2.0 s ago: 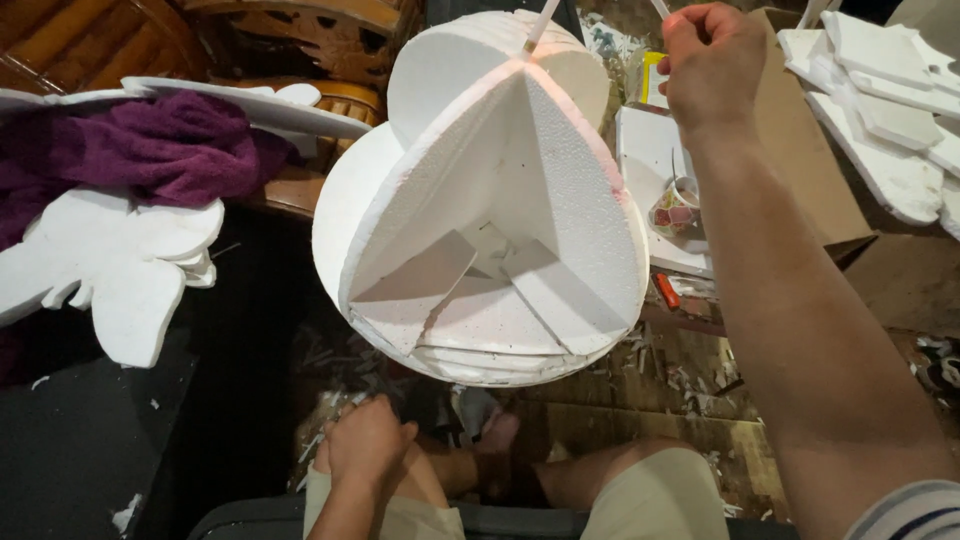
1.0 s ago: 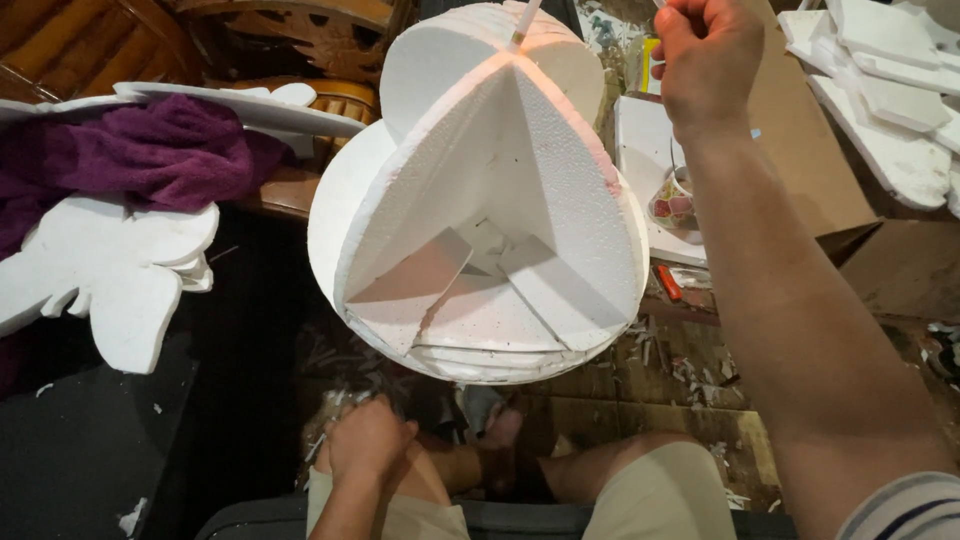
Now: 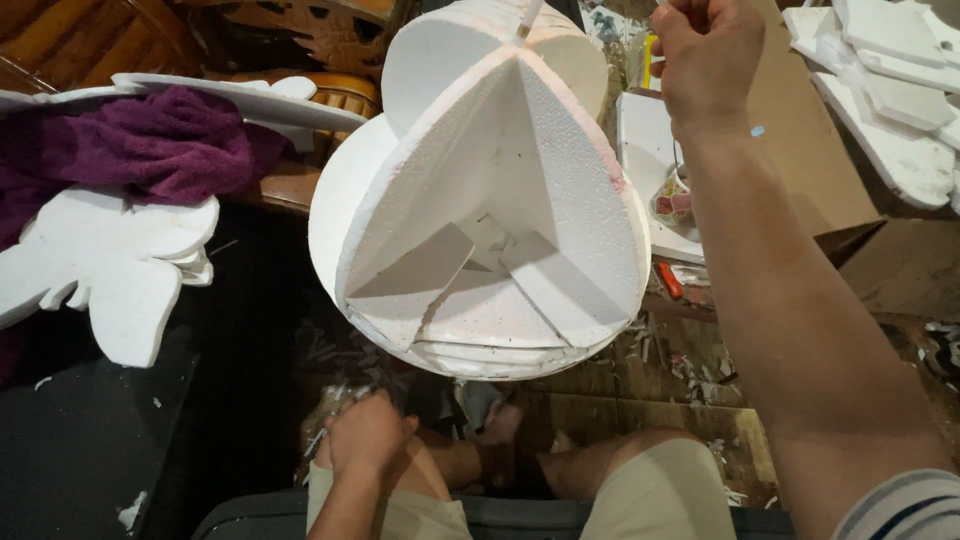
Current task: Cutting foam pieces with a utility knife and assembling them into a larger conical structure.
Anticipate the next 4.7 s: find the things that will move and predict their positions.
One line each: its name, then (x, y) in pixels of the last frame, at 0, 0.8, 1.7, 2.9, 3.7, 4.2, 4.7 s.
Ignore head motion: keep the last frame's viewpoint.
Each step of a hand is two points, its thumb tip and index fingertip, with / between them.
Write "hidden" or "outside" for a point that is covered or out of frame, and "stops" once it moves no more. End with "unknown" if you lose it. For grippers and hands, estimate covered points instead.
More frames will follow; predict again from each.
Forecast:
left hand: (409, 423)/(385, 418) (409, 421)/(386, 416) outside outside outside (282, 444)/(266, 424) (405, 432)/(398, 423)
right hand: (664, 12)/(661, 11) outside/(669, 2) (706, 36)/(689, 26) unknown

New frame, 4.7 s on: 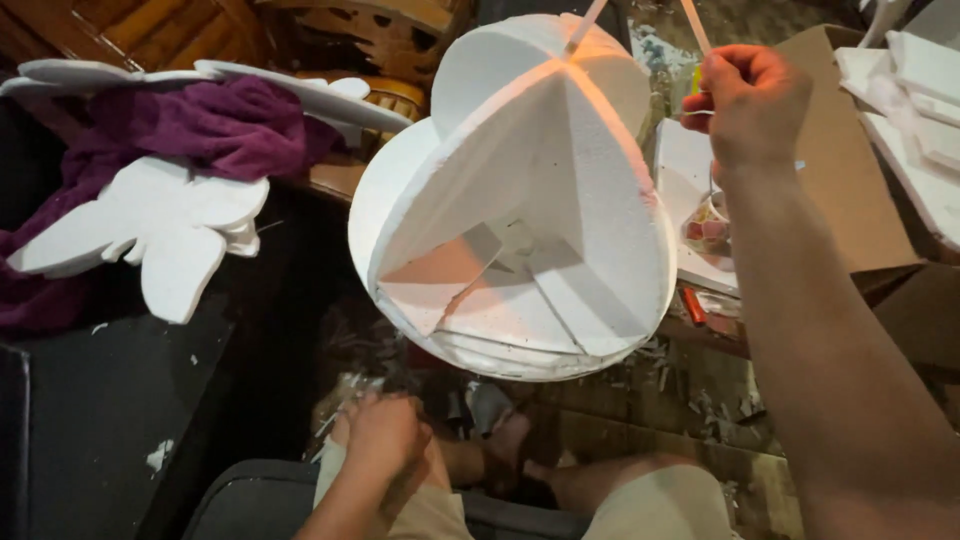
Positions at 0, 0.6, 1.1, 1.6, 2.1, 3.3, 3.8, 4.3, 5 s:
glue stick with burnt tip: (694, 23) (698, 27) (725, 224) (625, 297) (611, 302) (617, 315) (631, 295) (653, 301) (649, 310)
left hand: (421, 432)/(415, 422) (454, 314)/(434, 283) (418, 353)/(402, 324) (377, 290)/(352, 287) (401, 329)/(390, 323) (461, 413)/(455, 410) unknown
right hand: (715, 60)/(709, 59) (715, 54)/(707, 55) (733, 281)/(733, 274) (627, 348)/(623, 335) (623, 351)/(618, 339) (628, 359)/(629, 344) (634, 349)/(637, 336) (653, 350)/(653, 338) (643, 362)/(654, 348)

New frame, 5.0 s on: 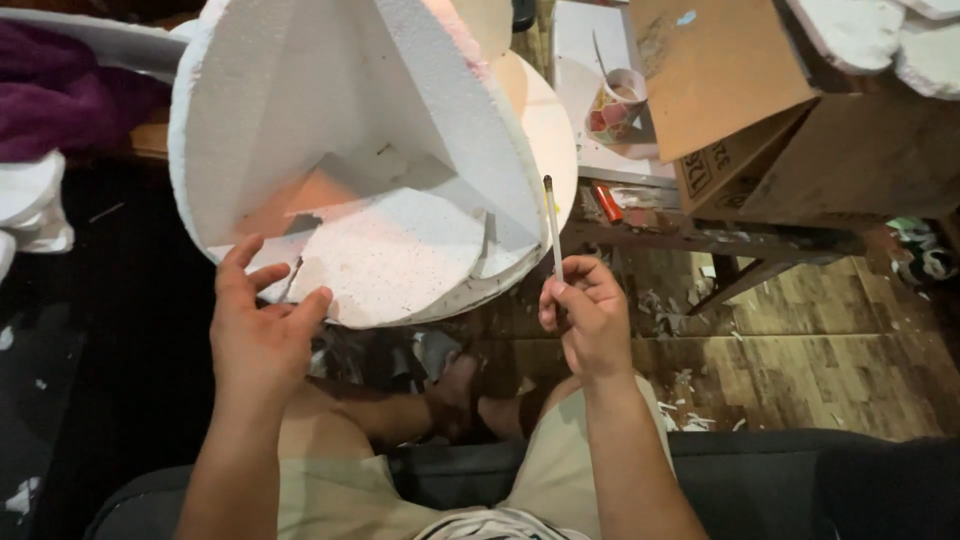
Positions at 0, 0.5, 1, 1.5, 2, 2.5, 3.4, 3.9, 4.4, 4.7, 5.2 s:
glue stick with burnt tip: (554, 228) (504, 249) (596, 227) (589, 198) (531, 180) (444, 195) (421, 214) (455, 188) stops
curved notched foam piece: (393, 255) (398, 255) (398, 255) (378, 260) (300, 212) (159, 216) (151, 208) (135, 215) (138, 215) (102, 214) (265, 229)
left hand: (325, 294)/(253, 241) (408, 304)/(390, 277) (393, 332)/(338, 277) (356, 347)/(323, 292) (253, 326)/(232, 307) (123, 363)/(103, 354) (113, 366)/(96, 358) (106, 369)/(92, 358) (108, 367)/(93, 358) (57, 371)/(69, 381) (184, 376)/(144, 333)
right hand: (556, 284)/(565, 267) (515, 290)/(510, 280) (609, 280)/(613, 259) (604, 265)/(609, 247) (554, 268)/(553, 242) (487, 225)/(489, 211) (466, 239)/(484, 242) (480, 229)/(496, 231) (472, 227)/(496, 214) (641, 162)/(640, 167) (556, 196)/(564, 188)

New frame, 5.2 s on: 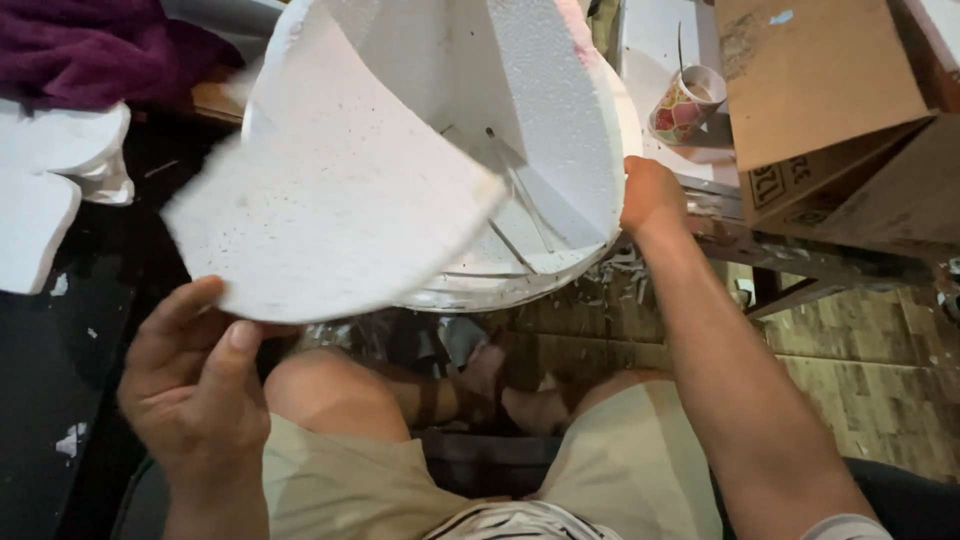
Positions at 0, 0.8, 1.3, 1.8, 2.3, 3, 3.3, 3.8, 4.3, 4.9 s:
curved notched foam piece: (330, 195) (372, 276) (403, 283) (407, 285) (408, 263) (410, 212) (410, 211) (418, 209) (424, 204) (427, 196)
yellow utility knife: hidden (616, 191) (708, 256) (555, 316) (556, 290) (533, 246) (535, 241) (548, 241) stops
left hand: (245, 335)/(210, 288) (299, 351)/(261, 303) (354, 371)/(346, 329) (339, 334)/(333, 306) (347, 305)/(332, 281) (343, 245)/(336, 258) (343, 246)/(338, 268) (333, 253)/(340, 265) (356, 238)/(357, 256) (358, 228)/(357, 252)
right hand: (609, 190)/(618, 182) (617, 170)/(618, 173) (658, 289)/(666, 278) (526, 335)/(518, 336) (520, 314)/(516, 319) (491, 263)/(494, 285) (491, 259)/(493, 273) (499, 259)/(502, 267) (508, 249)/(510, 262) (506, 247)/(507, 266)

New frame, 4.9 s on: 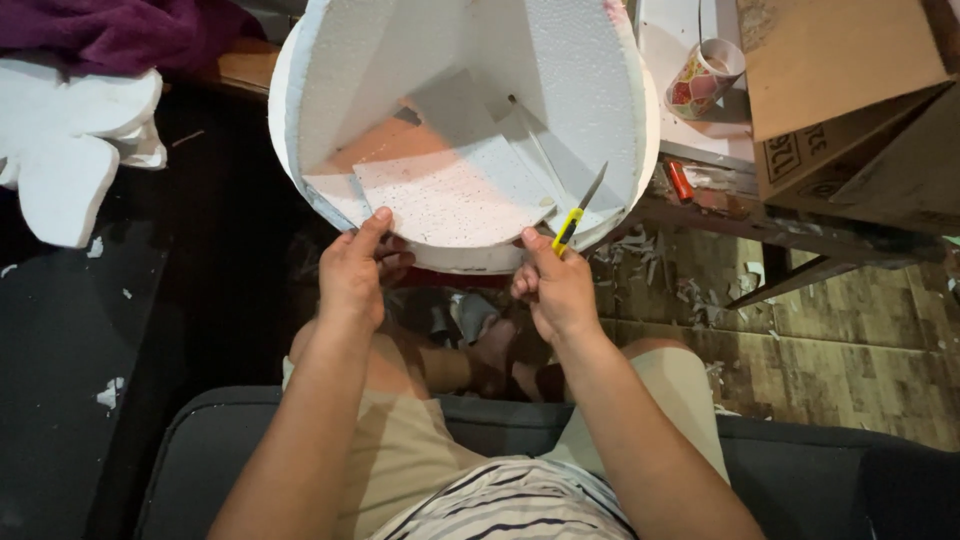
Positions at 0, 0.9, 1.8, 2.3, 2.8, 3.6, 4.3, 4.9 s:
left hand: (385, 206)/(382, 231) (376, 201)/(396, 231) (402, 211)/(392, 230) (384, 208)/(395, 229) (366, 210)/(378, 233) (411, 207)/(410, 230) (418, 210)/(408, 235) (420, 209)/(410, 233)

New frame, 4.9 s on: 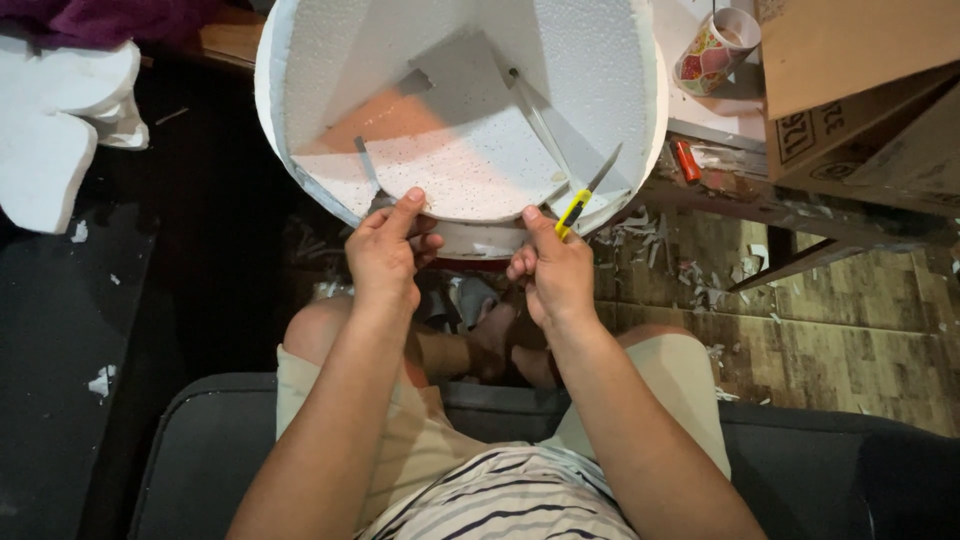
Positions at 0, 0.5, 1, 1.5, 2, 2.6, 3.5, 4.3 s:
yellow utility knife: (581, 199) (583, 201) (581, 195) (577, 173) (593, 165) (590, 160) (602, 158) (588, 166)
right hand: (530, 207)/(528, 225) (534, 207)/(530, 228) (559, 213)/(554, 222) (569, 204)/(577, 178) (587, 196)/(601, 178) (593, 189)/(600, 185) (599, 185)/(607, 182) (592, 193)/(603, 183)

